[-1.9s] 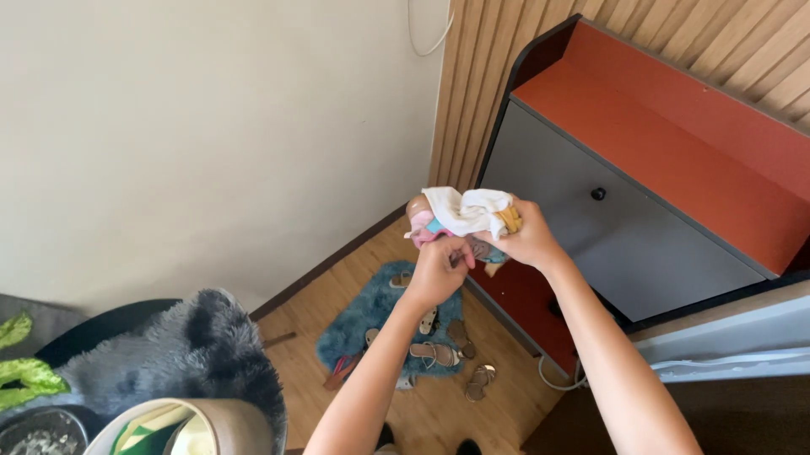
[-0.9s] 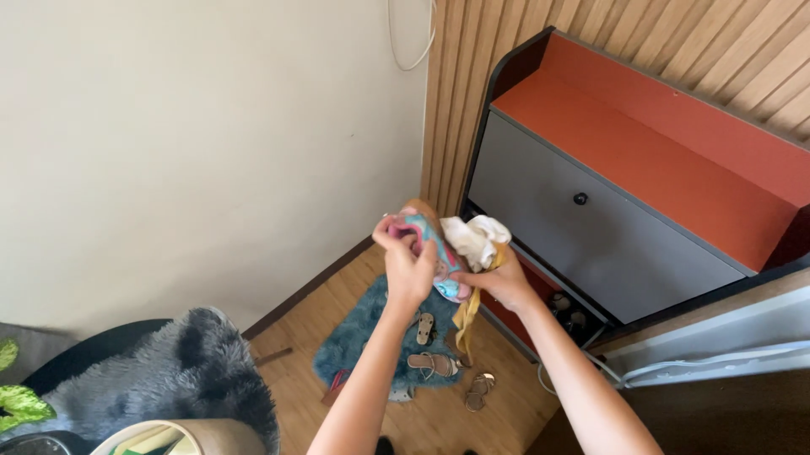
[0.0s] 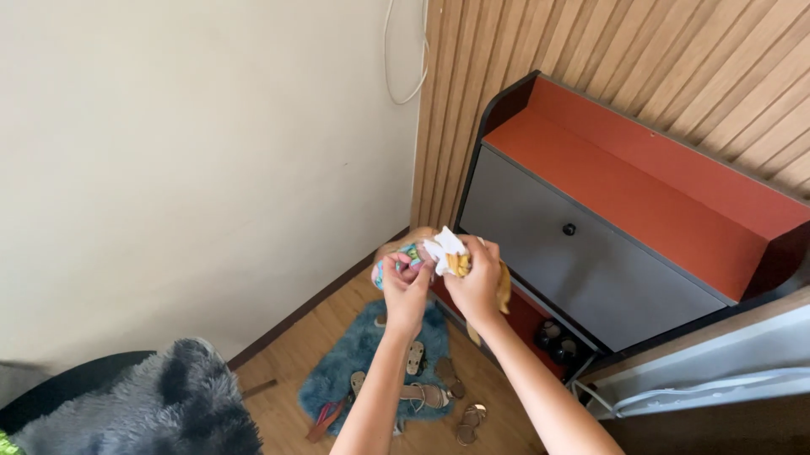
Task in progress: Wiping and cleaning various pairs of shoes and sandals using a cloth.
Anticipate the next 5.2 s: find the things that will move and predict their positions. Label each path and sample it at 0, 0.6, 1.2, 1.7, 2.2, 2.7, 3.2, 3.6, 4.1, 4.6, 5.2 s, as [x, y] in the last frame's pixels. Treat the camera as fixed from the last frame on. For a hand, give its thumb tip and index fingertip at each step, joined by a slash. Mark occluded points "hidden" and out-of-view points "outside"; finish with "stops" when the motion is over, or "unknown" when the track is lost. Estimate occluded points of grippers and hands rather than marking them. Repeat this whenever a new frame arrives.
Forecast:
white cloth with yellow straps: [448, 253] [455, 239] [423, 223] [479, 262] [523, 310] [532, 374] [522, 405] [521, 397] [491, 373] [400, 385] [413, 379]
pink and teal child's sneaker: [405, 257] [394, 242] [388, 231] [433, 249] [487, 288] [497, 321] [503, 338] [506, 325] [540, 298] stops
left hand: [428, 259]/[409, 258] [412, 243]/[390, 240] [440, 254]/[411, 233] [431, 264]/[409, 246] [484, 352]/[507, 340] [483, 357]/[494, 350] [498, 354]/[503, 342] [505, 337]/[510, 322] [457, 360]/[463, 345] [376, 386]/[378, 375] [387, 370]/[384, 360]
right hand: [448, 262]/[456, 239] [455, 249]/[464, 224] [427, 231]/[428, 207] [475, 266]/[488, 253] [513, 322]/[530, 306] [523, 359]/[538, 359] [517, 396]/[524, 392] [520, 388]/[525, 388] [491, 369]/[496, 362] [398, 392]/[403, 376] [411, 383]/[415, 372]

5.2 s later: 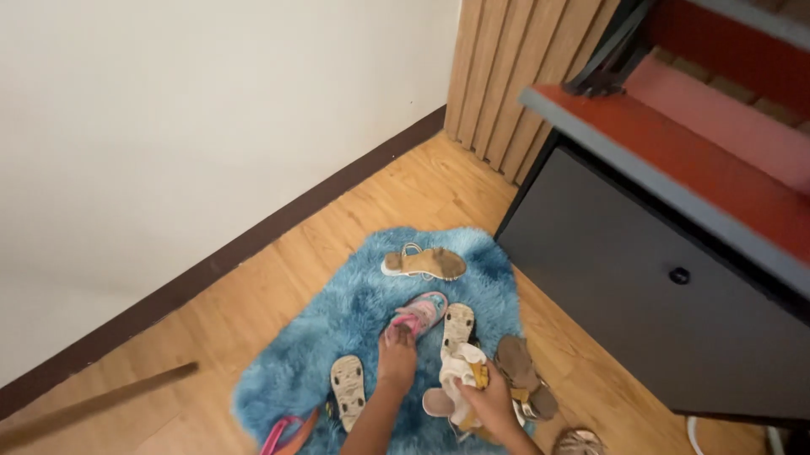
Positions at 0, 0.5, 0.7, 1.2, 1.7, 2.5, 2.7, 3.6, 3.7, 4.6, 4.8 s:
white cloth with yellow straps: [461, 374] [484, 367] [607, 291] hidden hidden hidden hidden hidden hidden hidden hidden
pink and teal child's sneaker: [418, 316] [406, 307] [440, 312] hidden hidden hidden hidden hidden hidden hidden hidden
left hand: [411, 345]/[407, 328] [410, 361]/[409, 344] [426, 422]/[431, 382] unknown
right hand: [458, 383]/[465, 360] [490, 363]/[491, 357] [593, 314]/[609, 268] unknown

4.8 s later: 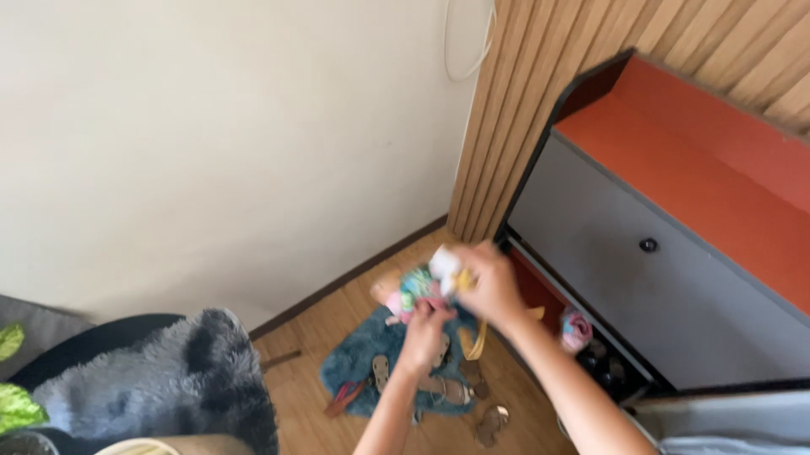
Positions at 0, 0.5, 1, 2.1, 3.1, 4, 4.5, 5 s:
white cloth with yellow straps: [449, 269] [450, 268] [451, 260] [454, 264] [469, 267] [473, 272] [457, 274] [471, 253]
pink and teal child's sneaker: [410, 289] [410, 290] [409, 287] [424, 275] [439, 251] [444, 260] stops
left hand: [455, 314]/[450, 307] [451, 313]/[432, 309] [454, 313]/[440, 304] [428, 280]/[424, 297] [422, 276]/[444, 275] [431, 272]/[446, 274] [426, 282]/[441, 286] [434, 276]/[454, 274]
right hand: [446, 278]/[443, 254] [447, 271]/[448, 253] [450, 267]/[453, 251] [452, 271]/[449, 253] [457, 293]/[446, 279] [465, 279]/[474, 257] [465, 280]/[456, 255] [472, 269]/[473, 231]

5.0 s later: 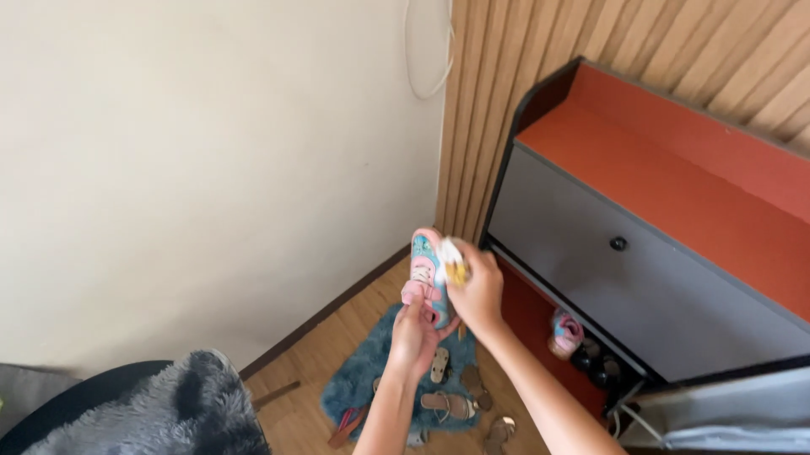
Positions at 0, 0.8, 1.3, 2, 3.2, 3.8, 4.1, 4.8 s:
white cloth with yellow straps: [452, 263] [444, 268] [425, 291] [457, 309] [474, 276] [446, 277] [510, 253] [470, 266]
pink and teal child's sneaker: [428, 274] [424, 266] [405, 242] [405, 254] [430, 268] [421, 270] [441, 271] [441, 253]
left hand: [417, 289]/[438, 285] [419, 284]/[438, 287] [390, 264]/[412, 263] [383, 270]/[404, 254] [443, 280]/[450, 297] [430, 272]/[443, 268] [414, 272]/[420, 274] [439, 275]/[432, 295]
right hand: [455, 278]/[451, 241] [447, 272]/[444, 247] [416, 305]/[415, 285] [462, 320]/[451, 302] [469, 295]/[461, 274] [445, 281]/[447, 262] [493, 248]/[509, 236] [477, 274]/[475, 255]

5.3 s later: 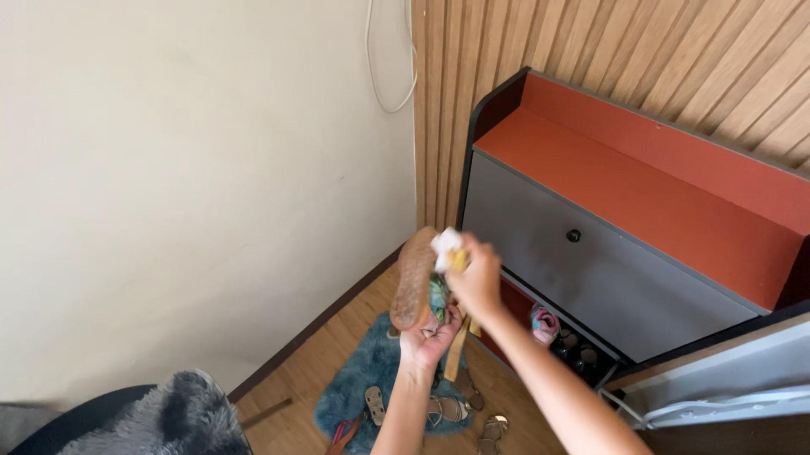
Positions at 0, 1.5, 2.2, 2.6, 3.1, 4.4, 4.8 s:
white cloth with yellow straps: [448, 250] [421, 279] [403, 289] [431, 258] [410, 261] [429, 264] [480, 270]
pink and teal child's sneaker: [420, 283] [412, 292] [400, 316] [408, 300] [410, 305] [423, 311] [431, 307]
left hand: [418, 298]/[430, 295] [437, 321]/[387, 266] [431, 322]/[406, 281] [420, 320]/[407, 286] [417, 320]/[411, 292] [422, 329]/[419, 295] [428, 329]/[426, 289]
right hand: [445, 258]/[451, 243] [420, 289]/[418, 269] [404, 299]/[400, 280] [435, 278]/[435, 243] [418, 282]/[407, 247] [434, 279]/[429, 250] [475, 271]/[486, 251]

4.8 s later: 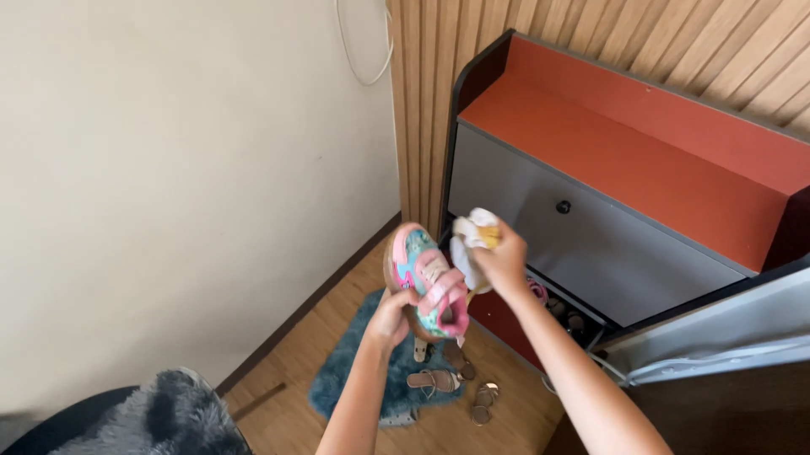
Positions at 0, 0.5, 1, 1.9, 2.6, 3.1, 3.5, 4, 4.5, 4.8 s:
white cloth with yellow straps: [475, 241] [483, 301] [465, 282] [480, 343] [494, 364] [489, 358] [503, 346] [436, 342] [382, 377] [394, 376]
pink and teal child's sneaker: [427, 282] [445, 284] [438, 275] [450, 293] [486, 304] [484, 300] [497, 298] [494, 280] [494, 280] hidden
left hand: [424, 304]/[420, 264] [439, 282]/[449, 282] [445, 287]/[444, 285] [441, 281]/[450, 292] [481, 338]/[470, 307] [480, 330]/[471, 312] [463, 322]/[454, 295] [400, 339]/[389, 316] [368, 391]/[362, 378] [378, 397]/[356, 380]
right hand: [469, 243]/[480, 221] [456, 301]/[478, 276] [463, 295]/[462, 273] [461, 347]/[470, 297] [492, 340]/[493, 332] [491, 324]/[494, 321] [503, 316]/[509, 313] [429, 328]/[440, 322] [382, 370]/[386, 373] [392, 371]/[396, 366]

